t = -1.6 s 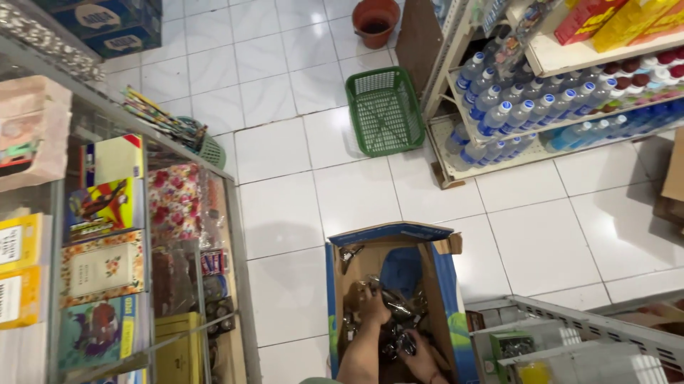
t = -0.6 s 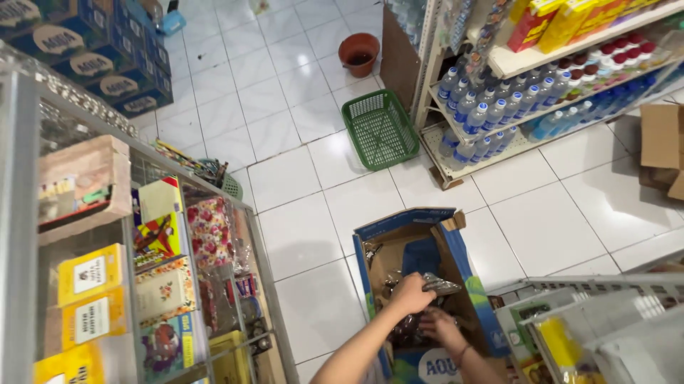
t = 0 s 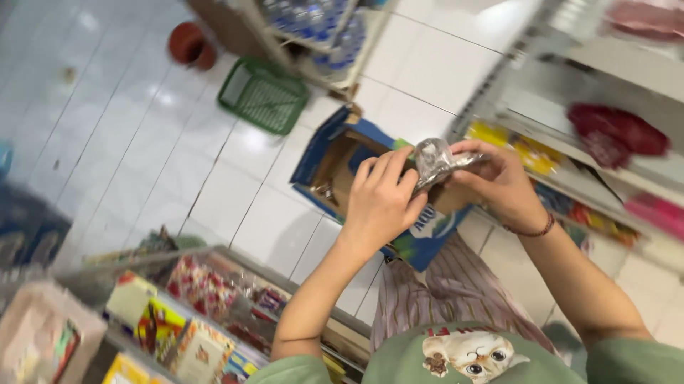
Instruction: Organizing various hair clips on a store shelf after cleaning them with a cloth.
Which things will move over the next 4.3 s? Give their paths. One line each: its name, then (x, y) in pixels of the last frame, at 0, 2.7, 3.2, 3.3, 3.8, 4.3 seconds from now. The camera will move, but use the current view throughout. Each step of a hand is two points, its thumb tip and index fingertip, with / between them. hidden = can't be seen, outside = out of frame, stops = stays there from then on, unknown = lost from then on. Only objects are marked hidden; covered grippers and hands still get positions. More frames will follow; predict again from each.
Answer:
large olive-grey hair claw in plastic wrap: (444, 163) outside stops
small dark marbled hair clip in plastic wrap: hidden hidden hidden (502, 318) (651, 376) outside
right hand: (457, 177)/(451, 153) (365, 224)/(377, 210) (456, 292)/(460, 277) (498, 326)/(502, 311) outside outside

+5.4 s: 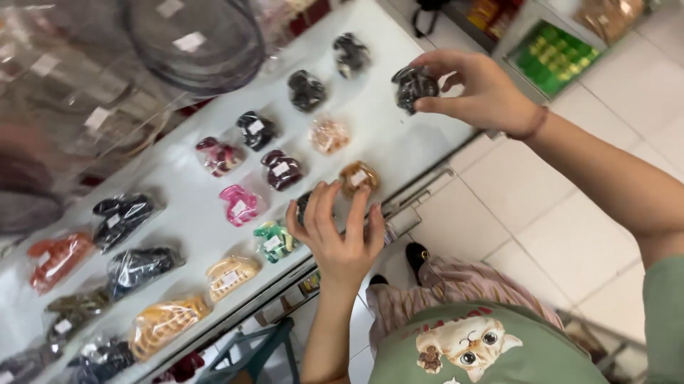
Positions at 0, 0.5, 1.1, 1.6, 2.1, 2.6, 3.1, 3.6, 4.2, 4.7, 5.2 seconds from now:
small dark marbled hair clip in plastic wrap: (415, 87) (388, 86) (390, 82) hidden hidden hidden hidden hidden hidden hidden hidden
left hand: (371, 204)/(364, 190) (355, 183)/(342, 172) (364, 250)/(355, 247) outside outside outside outside outside outside outside outside
right hand: (422, 108)/(413, 67) (399, 98)/(393, 72) (437, 85)/(429, 60) outside outside outside outside outside outside outside outside

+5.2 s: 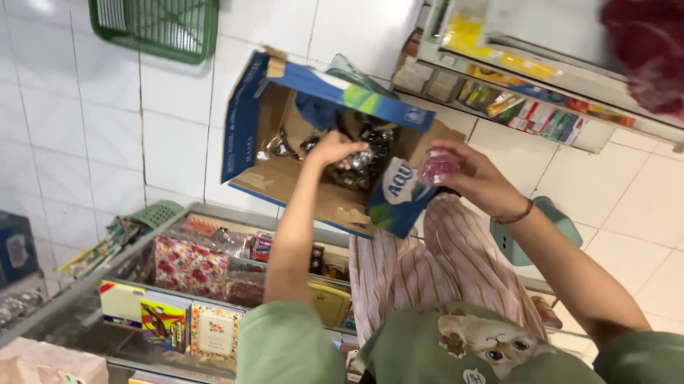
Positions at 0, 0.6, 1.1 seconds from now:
small magenta hair clip in plastic wrap: (438, 166) outside outside
small silvery-grey hair clip in plastic wrap: (351, 160) (459, 169) outside
left hand: (364, 146)/(354, 156) (468, 188)/(446, 173) outside
right hand: (441, 177)/(431, 147) outside outside

